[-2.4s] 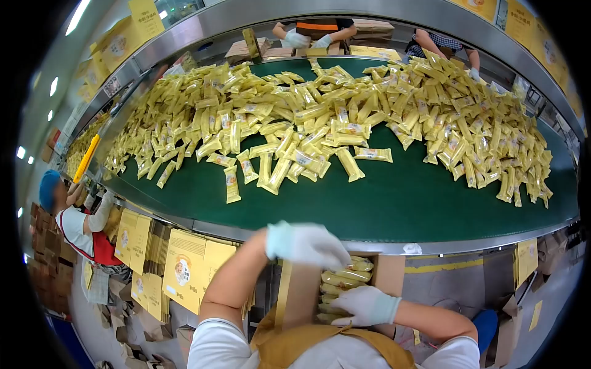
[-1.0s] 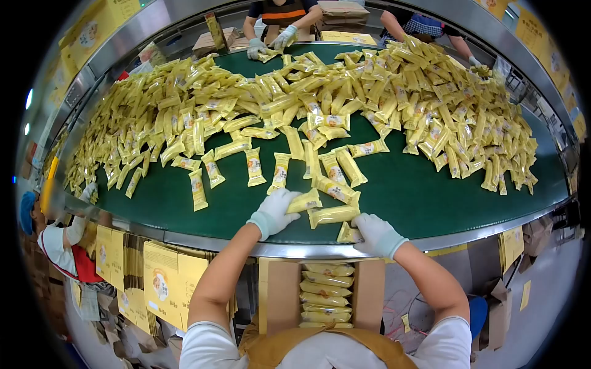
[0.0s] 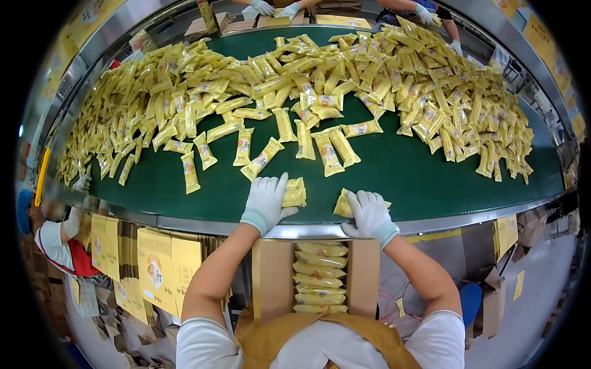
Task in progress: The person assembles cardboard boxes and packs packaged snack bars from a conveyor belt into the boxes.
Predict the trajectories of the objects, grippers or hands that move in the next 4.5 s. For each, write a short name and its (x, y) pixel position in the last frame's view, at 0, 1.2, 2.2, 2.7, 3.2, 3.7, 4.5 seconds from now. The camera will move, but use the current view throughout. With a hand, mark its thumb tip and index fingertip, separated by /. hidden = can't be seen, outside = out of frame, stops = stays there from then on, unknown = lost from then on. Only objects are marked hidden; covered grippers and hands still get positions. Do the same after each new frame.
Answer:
yellow cardboard box: (317, 280) (317, 280) (349, 237) (366, 105) outside hidden hidden
bunch of yellow snack bars: (288, 193) (326, 283) hidden hidden hidden hidden hidden
bunch of yellow snack bars: (353, 205) (309, 320) hidden hidden hidden hidden hidden
left hand: (291, 207)/(285, 176) (324, 303)/(335, 278) (293, 277)/(278, 247) (297, 166)/(250, 114) outside (195, 125)/(185, 125) (293, 127)/(285, 112)
right hand: (352, 218)/(352, 195) (324, 327)/(322, 320) (398, 231)/(402, 235) (485, 164)/(463, 137) outside (437, 109)/(442, 108) (341, 127)/(355, 114)

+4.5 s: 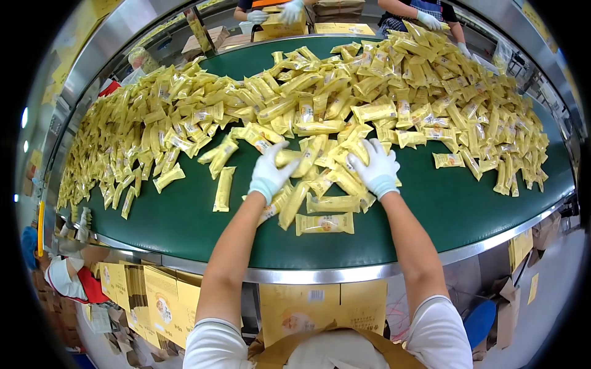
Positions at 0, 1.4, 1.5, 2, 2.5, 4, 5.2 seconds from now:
yellow cardboard box: (323, 311) (324, 307) (327, 308) (356, 355) (375, 356) (335, 354) (327, 336)
heap of yellow snack bars: (321, 180) (323, 217) stops
left hand: (296, 163)/(286, 145) (269, 289)/(262, 279) (270, 299)/(258, 287) outside/(292, 366) outside outside/(354, 358) (296, 331)/(291, 321)
right hand: (350, 159)/(365, 141) (366, 303)/(390, 286) (367, 304)/(391, 285) (441, 329)/(447, 305) (434, 341)/(444, 315) (351, 362)/(392, 321) (334, 352)/(357, 319)

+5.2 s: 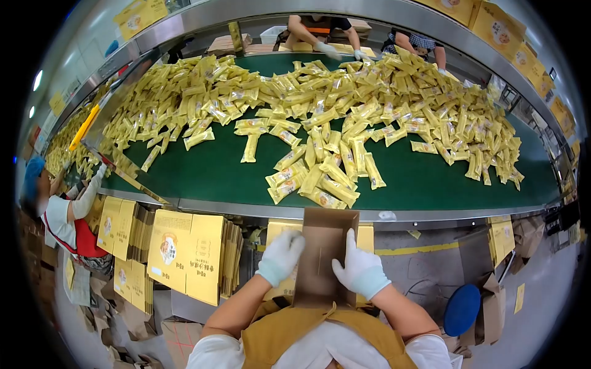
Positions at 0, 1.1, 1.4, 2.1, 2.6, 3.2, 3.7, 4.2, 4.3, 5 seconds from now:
heap of yellow snack bars: (323, 173) (320, 161) hidden hidden hidden hidden hidden hidden hidden hidden
bunch of yellow snack bars: hidden hidden (285, 173) (314, 166) (286, 158) (292, 174) (287, 148) (285, 161) (280, 172) (269, 178)
bunch of yellow snack bars: hidden hidden (341, 187) (351, 179) (347, 159) (347, 185) (350, 162) (351, 180) (351, 183) (325, 249)
left hand: (303, 242)/(297, 240) (313, 185)/(312, 159) (298, 194)/(297, 170) (319, 181)/(310, 168) (285, 169)/(282, 154) (299, 190)/(288, 158) (299, 156)/(285, 138) (296, 178)/(280, 154) (293, 187)/(275, 159) (272, 176)/(276, 158)
right hand: (336, 262)/(354, 230) (332, 190)/(327, 160) (348, 200)/(345, 175) (358, 189)/(358, 175) (352, 175)/(354, 159) (346, 202)/(355, 171) (344, 173)/(359, 161) (349, 200)/(357, 171) (349, 200)/(359, 166) (337, 260)/(324, 226)

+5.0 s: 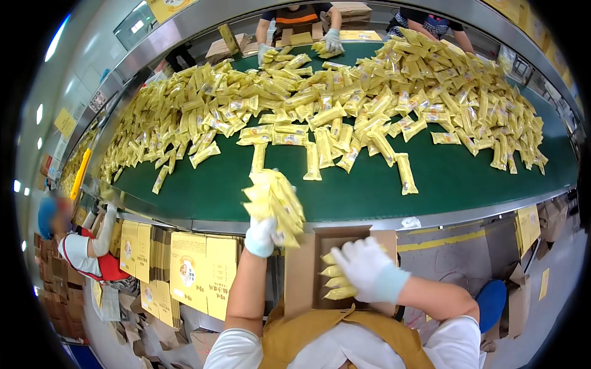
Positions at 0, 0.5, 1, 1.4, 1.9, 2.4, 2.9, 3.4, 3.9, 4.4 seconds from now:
bunch of yellow snack bars: (274, 205) (353, 260) (347, 255) (341, 251) stops
bunch of yellow snack bars: (342, 275) (330, 297) (328, 295) (340, 286) stops
bunch of yellow snack bars: hidden hidden hidden hidden (323, 163) (297, 187) (323, 191) (257, 149) (280, 173) (273, 170)
bunch of yellow snack bars: hidden hidden hidden hidden (366, 156) (375, 199) (405, 184) (351, 180) (368, 191) (359, 173)
left hand: (275, 207)/(280, 180) (351, 268)/(356, 232) (346, 274)/(355, 239) (324, 188)/(330, 181) (335, 171)/(333, 145) (297, 192)/(287, 175) (321, 202)/(312, 190) (267, 154)/(253, 150) (286, 180)/(272, 155) (284, 169)/(277, 162)
right hand: (355, 285)/(340, 250) (338, 301)/(331, 290) (334, 294)/(333, 286) (404, 181)/(400, 174) (357, 166)/(363, 142) (384, 207)/(382, 188) (409, 196)/(411, 178) (360, 181)/(354, 170) (369, 204)/(369, 176) (372, 184)/(358, 157)

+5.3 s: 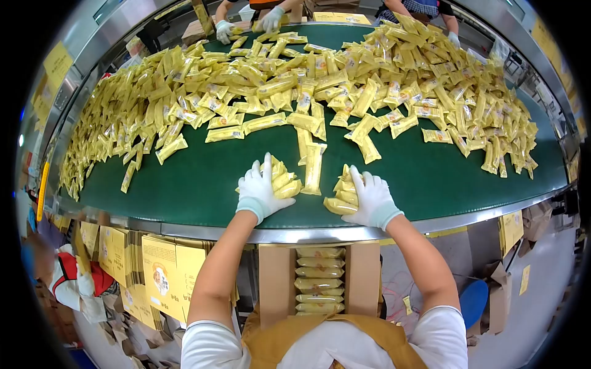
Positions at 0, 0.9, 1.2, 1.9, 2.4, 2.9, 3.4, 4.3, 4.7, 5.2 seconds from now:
bunch of yellow snack bars: (280, 181) (313, 275) (336, 289) (325, 266) (318, 262) (318, 262) (318, 262) (318, 262) hidden hidden
bunch of yellow snack bars: (345, 194) (306, 295) (305, 293) (312, 296) (315, 295) (315, 295) (315, 295) (315, 295) hidden hidden
bunch of yellow snack bars: hidden hidden hidden hidden (311, 148) (281, 196) (320, 184) (262, 214) (330, 279) (324, 272)
bunch of yellow snack bars: hidden hidden hidden hidden (359, 130) (378, 184) (376, 191) (326, 306) (314, 316) (334, 319)
left hand: (290, 201)/(265, 159) (302, 301)/(319, 240) (332, 304)/(340, 260) (311, 288)/(331, 256) (326, 162)/(308, 134) (282, 208)/(274, 180) (317, 195)/(314, 176) (273, 241)/(257, 194) (321, 302)/(329, 267) (324, 302)/(331, 282)
right hand: (349, 218)/(355, 168) (321, 309)/(304, 284) (313, 312)/(301, 288) (327, 313)/(317, 297) (342, 140)/(356, 126) (380, 201)/(391, 182) (377, 208)/(388, 194) (341, 318)/(333, 292) (318, 322)/(321, 315) (334, 326)/(347, 323)

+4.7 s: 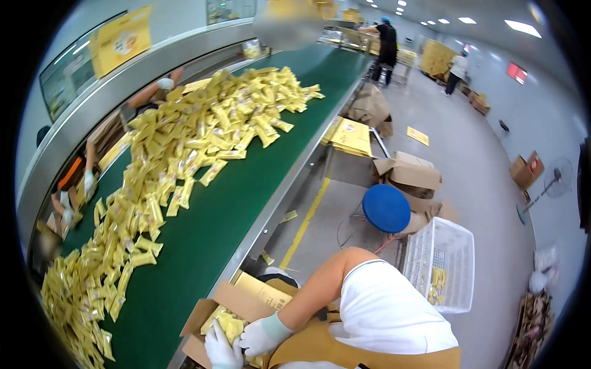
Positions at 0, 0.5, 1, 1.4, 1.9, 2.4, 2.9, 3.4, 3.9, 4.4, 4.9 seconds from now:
yellow cardboard box: (231, 327) (231, 327) (244, 340) (215, 307) (108, 253) (42, 153) hidden hidden hidden hidden hidden
heap of yellow snack bars: hidden hidden hidden hidden hidden (109, 242) (109, 242) (119, 235) (132, 253) (141, 271) (149, 282)
left hand: (241, 341)/(212, 319) (247, 339)/(232, 326) (246, 356)/(210, 340) (232, 353)/(207, 345) (120, 298)/(102, 289) unknown
right hand: (263, 353)/(258, 348) (264, 345)/(268, 336) (213, 315)/(213, 307) (216, 269)/(220, 265) (151, 196)/(141, 194) (57, 105)/(59, 93) (164, 170)/(167, 168) (134, 206)/(134, 195) (144, 235)/(139, 222) (176, 252)/(171, 237) (241, 290)/(254, 273)

